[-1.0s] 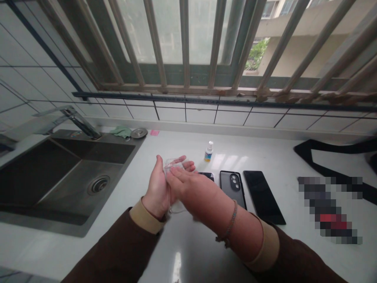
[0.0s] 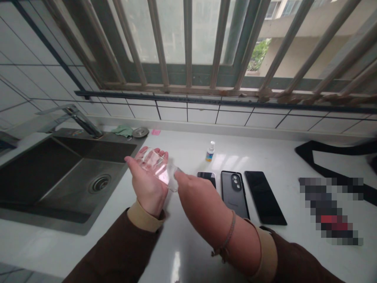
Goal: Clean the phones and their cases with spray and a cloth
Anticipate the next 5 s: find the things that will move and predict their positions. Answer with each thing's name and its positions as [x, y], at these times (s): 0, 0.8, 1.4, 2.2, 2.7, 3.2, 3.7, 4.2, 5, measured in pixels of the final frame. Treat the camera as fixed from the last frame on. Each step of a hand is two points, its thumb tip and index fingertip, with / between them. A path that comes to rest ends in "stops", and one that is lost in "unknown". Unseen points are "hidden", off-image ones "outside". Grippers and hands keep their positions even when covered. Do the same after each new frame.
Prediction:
clear phone case: [158, 168] [177, 182] [183, 186] [173, 186] [176, 193] [177, 195] [177, 192] [178, 188] [178, 188]
grey cleaning cloth: hidden [179, 164] [182, 161] [189, 177] [185, 229] [184, 239] [188, 244] [192, 246] [212, 208]
pink-backed smartphone: [207, 179] [207, 179] [207, 179] [207, 179] [207, 179] [207, 179] [207, 179] [210, 197] [200, 198]
left hand: [125, 158]/[148, 150] [154, 154]/[175, 152] [169, 156]/[187, 157] [169, 151]/[178, 156] [187, 168]/[176, 166] [186, 171]/[172, 168] [197, 171]/[195, 164] [207, 176]/[200, 174] [188, 162]/[205, 178]

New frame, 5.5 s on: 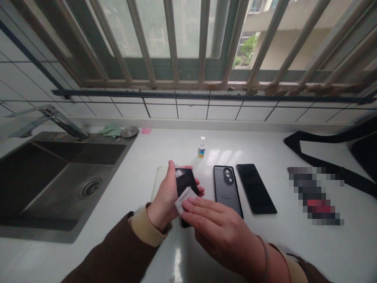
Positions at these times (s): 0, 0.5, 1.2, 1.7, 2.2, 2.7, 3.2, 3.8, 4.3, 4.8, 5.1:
grey cleaning cloth: [186, 201] [192, 192] [205, 175] [201, 178] [216, 168] [228, 166] [219, 167] [212, 166] [196, 185] [186, 193] [193, 186]
pink-backed smartphone: [187, 195] [192, 187] [204, 195] [199, 192] [203, 199] [199, 198] [200, 201] [194, 189] [191, 182] [193, 183] [198, 192]
left hand: [173, 162]/[190, 169] [179, 168]/[204, 178] [201, 177]/[205, 163] [193, 172]/[201, 160] [205, 178]/[212, 164] [195, 170]/[208, 165] [196, 173]/[208, 166] [191, 167]/[205, 165] [189, 163]/[201, 161] [192, 166]/[200, 158] [195, 169]/[204, 161]
right hand: [197, 222]/[181, 217] [200, 218]/[189, 205] [213, 196]/[199, 182] [209, 197]/[195, 185] [222, 185]/[212, 170] [238, 165]/[229, 161] [227, 173]/[217, 168] [220, 178]/[212, 168] [206, 204]/[192, 201] [202, 208]/[187, 203] [207, 200]/[190, 191]

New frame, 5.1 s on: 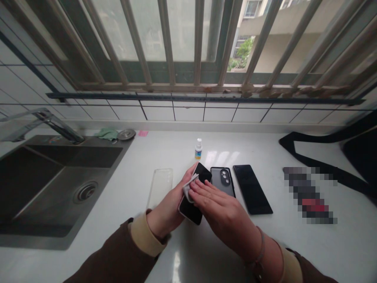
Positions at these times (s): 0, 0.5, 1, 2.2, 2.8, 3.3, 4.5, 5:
grey cleaning cloth: [190, 189] [203, 174] [191, 190] [208, 181] [215, 170] [214, 174] [212, 166] [184, 193]
pink-backed smartphone: [195, 194] [194, 194] [179, 175] [190, 177] [206, 213] [194, 192] [197, 192] [187, 179]
left hand: [192, 171]/[201, 163] [192, 172]/[198, 161] [169, 162]/[185, 162] [181, 164]/[195, 163] [201, 181]/[222, 203] [197, 172]/[202, 178] [199, 178]/[208, 184] [181, 165]/[197, 168]
right hand: [204, 202]/[187, 193] [210, 190]/[197, 179] [203, 205]/[190, 196] [213, 181]/[205, 172] [229, 172]/[217, 170] [221, 172]/[212, 170] [217, 183]/[207, 168] [200, 211]/[185, 206]

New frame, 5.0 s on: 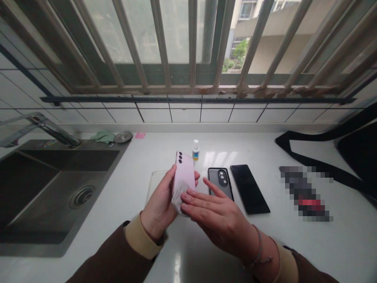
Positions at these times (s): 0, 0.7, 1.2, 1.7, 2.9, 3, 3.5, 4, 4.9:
clear phone case: [156, 189] [156, 189] [156, 189] [156, 189] [156, 189] [156, 189] [171, 199] [178, 200] hidden
grey cleaning cloth: [180, 196] [196, 175] [201, 173] [201, 180] [207, 188] [207, 185] [203, 188] [190, 193] [208, 181]
pink-backed smartphone: [184, 181] [198, 197] [202, 195] [200, 195] [158, 184] [156, 185] [163, 187] [170, 188] [167, 185]
black-rimmed translucent phone case: [220, 185] [220, 185] [220, 185] [220, 185] [220, 185] [220, 185] [217, 188] [207, 190] [208, 196]
left hand: [178, 167]/[194, 169] [196, 179]/[201, 171] [198, 185]/[197, 166] [200, 186]/[205, 176] [164, 179]/[151, 182] [164, 181]/[150, 184] [169, 183]/[157, 184] [178, 184]/[163, 180] [196, 193]/[195, 191]
right hand: [197, 213]/[181, 208] [209, 195]/[194, 182] [210, 186]/[199, 171] [210, 187]/[198, 181] [216, 182]/[211, 186] [216, 181]/[212, 185] [208, 186]/[206, 192] [202, 191]/[196, 192] [214, 181]/[210, 185]

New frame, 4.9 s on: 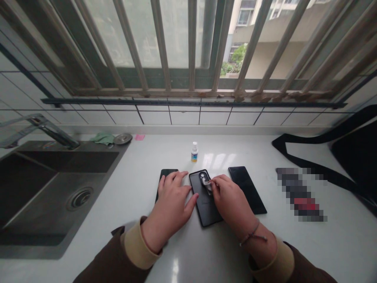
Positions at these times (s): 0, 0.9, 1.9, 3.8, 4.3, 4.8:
grey cleaning cloth: [207, 182] [208, 179] [193, 190] [193, 188] [209, 179] [199, 184]
black-rimmed translucent phone case: [206, 197] [191, 184] [193, 189] hidden [186, 186] [190, 191]
left hand: [195, 194]/[193, 192] [182, 175]/[194, 170] [184, 179]/[190, 166] unknown
right hand: [212, 183]/[208, 187] [221, 172]/[214, 174] [198, 203]/[190, 202] [198, 202]/[184, 195] [215, 178]/[208, 172] [205, 195]/[191, 187]

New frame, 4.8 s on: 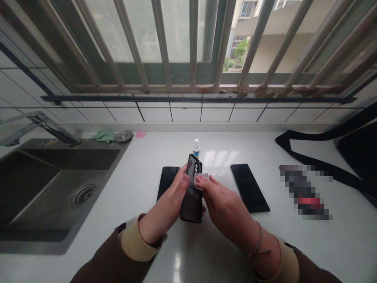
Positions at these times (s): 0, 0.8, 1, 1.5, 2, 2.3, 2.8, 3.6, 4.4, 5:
grey cleaning cloth: [201, 181] [199, 206] [199, 203] [201, 173] [201, 180] [194, 200] [198, 203] [218, 172] [220, 161] [188, 192]
black-rimmed translucent phone case: [192, 189] [187, 179] [188, 180] [198, 210] [195, 190] [183, 178] [191, 185] hidden [196, 207] [191, 192]
left hand: [189, 175]/[192, 164] [185, 172]/[180, 157] [188, 175]/[184, 158] [193, 178]/[213, 187] [190, 176]/[190, 166] [177, 169]/[177, 159] [186, 173]/[187, 162] unknown
right hand: [208, 193]/[193, 184] [198, 199]/[190, 203] [202, 189]/[194, 192] [211, 185]/[197, 177] [207, 189]/[196, 183] [201, 204]/[190, 205] [203, 196]/[194, 199] [223, 169]/[216, 171] [223, 174]/[217, 164] [203, 209]/[191, 208]

